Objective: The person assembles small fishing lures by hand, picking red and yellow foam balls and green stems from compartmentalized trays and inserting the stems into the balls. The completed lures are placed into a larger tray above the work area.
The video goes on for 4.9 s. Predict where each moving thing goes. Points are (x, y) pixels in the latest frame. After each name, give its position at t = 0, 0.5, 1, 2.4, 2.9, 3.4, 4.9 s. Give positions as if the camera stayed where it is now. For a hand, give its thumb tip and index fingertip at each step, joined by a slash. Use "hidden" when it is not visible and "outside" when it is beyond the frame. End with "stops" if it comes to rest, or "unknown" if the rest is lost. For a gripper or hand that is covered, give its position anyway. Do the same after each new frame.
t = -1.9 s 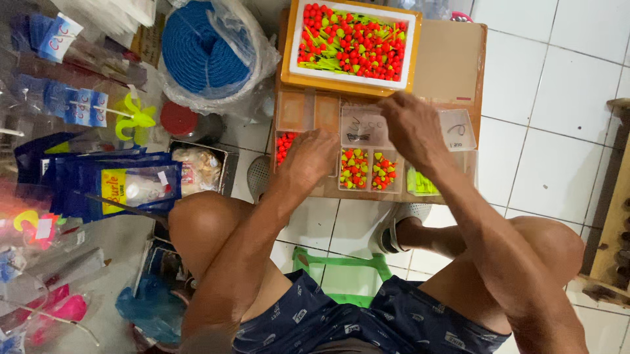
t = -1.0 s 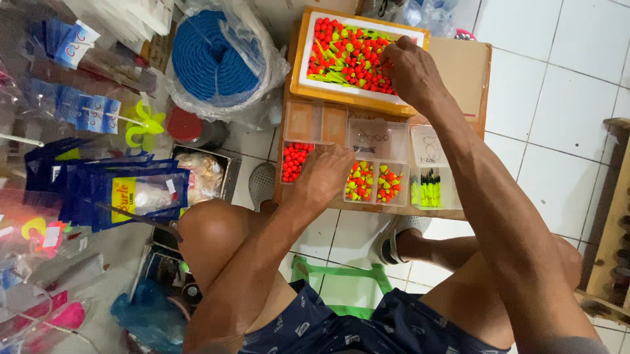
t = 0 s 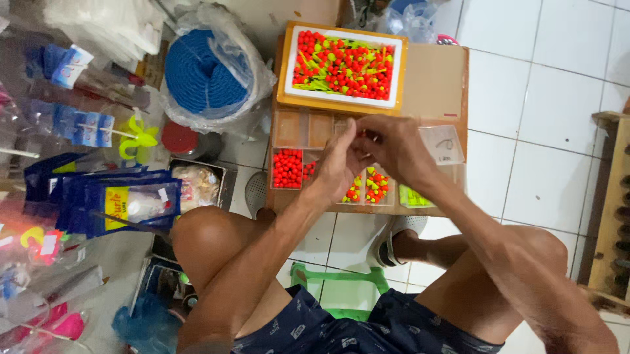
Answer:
small bunch of red foam balls: hidden (375, 150) (383, 159) (361, 161) (378, 147) (383, 146) hidden
left hand: (351, 121)/(374, 122) (365, 137)/(382, 136) (379, 153)/(389, 147) (360, 133)/(376, 124) (363, 143)/(380, 132) (383, 155)/(388, 135) (314, 161)/(317, 154)
right hand: (359, 145)/(350, 135) (388, 149)/(378, 142) (390, 150)/(386, 149) (364, 163)/(366, 157) (383, 146)/(374, 145) (389, 137)/(380, 153) (382, 137)/(378, 136)

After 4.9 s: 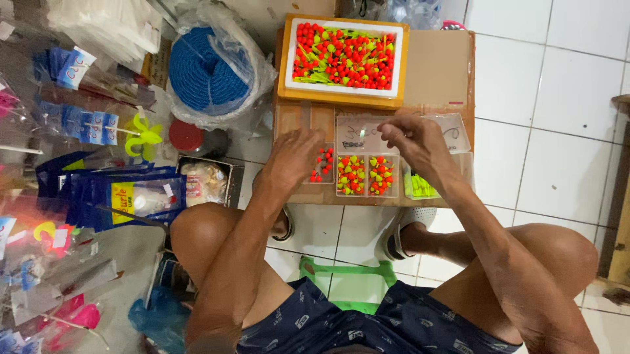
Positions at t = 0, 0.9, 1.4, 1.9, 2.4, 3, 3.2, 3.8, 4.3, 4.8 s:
handful of red foam balls: hidden hidden hidden hidden (390, 51) (367, 150) (374, 156) (373, 163) (341, 142) (307, 113)
left hand: (314, 154)/(318, 147) (325, 160)/(333, 161) (327, 158)/(334, 163) (327, 154)/(331, 163) (346, 105)/(360, 102) (363, 125)/(381, 134) (370, 131)/(389, 138) (371, 134)/(392, 144) (341, 114)/(359, 119) (297, 91)/(315, 84)
right hand: (381, 127)/(378, 126) (370, 73)/(378, 56) (372, 67)/(375, 56) (380, 66)/(379, 57) (378, 55)/(383, 51) (375, 143)/(363, 142) (393, 143)/(377, 142) (391, 160)/(380, 153) (363, 148)/(361, 141) (344, 152)/(329, 145)

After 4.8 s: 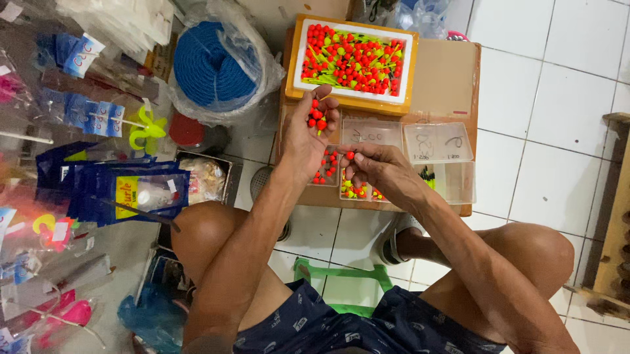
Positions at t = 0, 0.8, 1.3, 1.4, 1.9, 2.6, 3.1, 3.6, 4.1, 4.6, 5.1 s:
handful of red foam balls: (317, 116) (326, 125) (345, 141) (346, 144) (321, 124) (340, 140) (347, 139) (354, 139) (361, 147) (370, 149) (374, 149)
left hand: (309, 93)/(327, 87) (320, 102)/(339, 98) (340, 111)/(360, 116) (344, 113)/(362, 120) (319, 97)/(333, 88) (345, 121)/(355, 105) (362, 125)/(372, 113) (359, 124)/(370, 112) (366, 125)/(382, 117) (367, 124)/(391, 121) (367, 124)/(393, 122)
right hand: (354, 157)/(339, 149) (364, 133)/(355, 123) (356, 135)/(354, 125) (359, 136)/(354, 128) (355, 149)/(351, 142) (357, 141)/(347, 134) (362, 147)/(358, 154) (381, 186)/(381, 182) (393, 164)/(388, 160) (376, 162)/(380, 154) (381, 156)/(383, 139)

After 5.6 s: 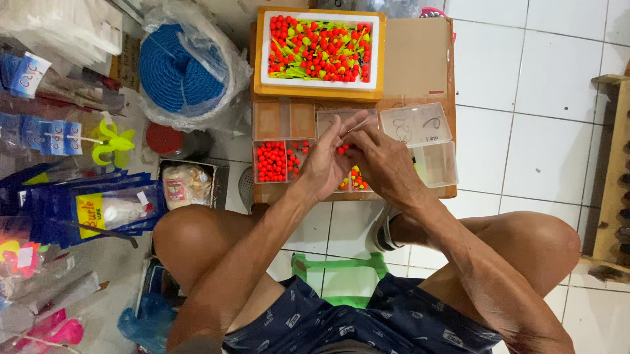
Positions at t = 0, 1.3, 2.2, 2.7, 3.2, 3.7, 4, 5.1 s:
handful of red foam balls: (344, 148) (328, 153) (306, 138) hidden hidden hidden hidden hidden
left hand: (337, 115)/(365, 112) (324, 110)/(355, 109) (293, 102)/(317, 99) (261, 87)/(278, 76) (269, 86)/(285, 78) (275, 85)/(290, 77) (271, 85)/(285, 77) (382, 237)/(380, 245)
right hand: (346, 150)/(344, 144) (334, 153)/(330, 147) (305, 144)/(299, 136) (304, 164)/(300, 157) (309, 157)/(301, 160) (308, 164)/(313, 171) (311, 157)/(296, 161) (312, 100)/(311, 96)

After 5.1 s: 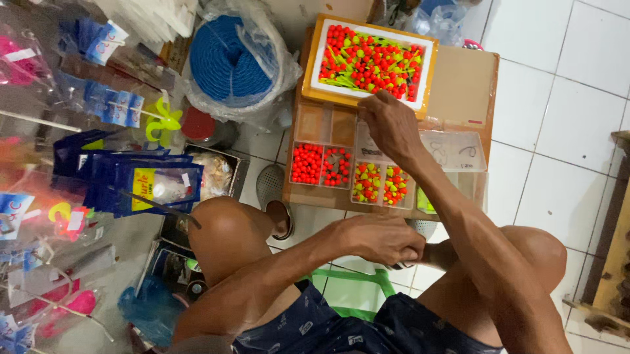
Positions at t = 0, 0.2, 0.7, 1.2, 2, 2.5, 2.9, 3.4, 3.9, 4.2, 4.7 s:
yellow-green stem: hidden hidden hidden hidden hidden (389, 47) (406, 105) (410, 151) (421, 153) (423, 155) (452, 159)
yellow-green stem: hidden hidden hidden hidden hidden hidden (400, 119) (407, 150) (414, 155) (415, 148) (398, 119)
yellow-green stem: hidden hidden hidden hidden hidden hidden (399, 122) (405, 150) (412, 156) (411, 149) (390, 121)
left hand: (416, 256)/(412, 263) (405, 236)/(397, 241) (397, 236)/(394, 234) (391, 231)/(390, 233) (379, 192)/(388, 194) (369, 125)/(371, 103) (393, 136)/(401, 122) (412, 160)/(416, 159) (419, 168)/(417, 171) (423, 164)/(421, 168) (396, 130)/(398, 132)
right hand: (361, 112)/(361, 107) (349, 93)/(347, 80) (345, 84)/(348, 87) (350, 86)/(351, 92) (363, 69)/(379, 72) (384, 46)/(389, 59) (398, 104)/(402, 94) (413, 138)/(411, 130) (424, 157)/(425, 137) (428, 154)/(433, 135) (449, 161)/(451, 141)

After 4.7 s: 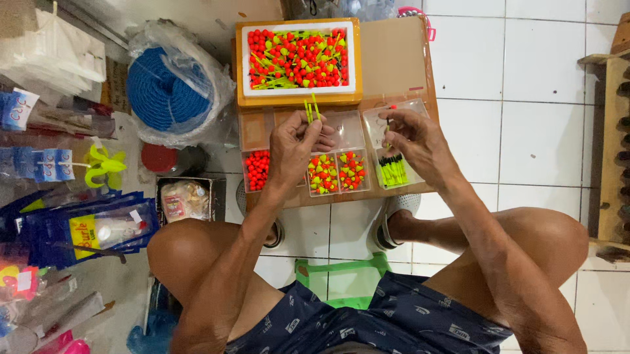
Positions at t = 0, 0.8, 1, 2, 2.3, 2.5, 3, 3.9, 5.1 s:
yellow-green stem: (387, 133) (393, 167) (393, 167) hidden hidden hidden hidden hidden hidden
yellow-green stem: (316, 108) (331, 116) (346, 129) (373, 158) (392, 163) (395, 168) hidden hidden hidden
yellow-green stem: (308, 112) (323, 120) (337, 131) (346, 135) (345, 135) (353, 141) (358, 149) (366, 164) (379, 183)
left hand: (315, 120)/(322, 121) (332, 129)/(337, 129) (345, 142)/(350, 142) (351, 143)/(361, 146) (348, 146)/(354, 136) (354, 150)/(362, 148) (358, 171)/(363, 169) (363, 160)/(363, 157) (374, 175)/(374, 167)
right hand: (384, 135)/(381, 115) (397, 165)/(394, 149) (396, 168)/(392, 150) (377, 166)/(373, 162) (397, 165)/(395, 161) (402, 170)/(398, 168) (371, 167)/(370, 168) (370, 166)/(368, 162) (374, 182)/(372, 176)

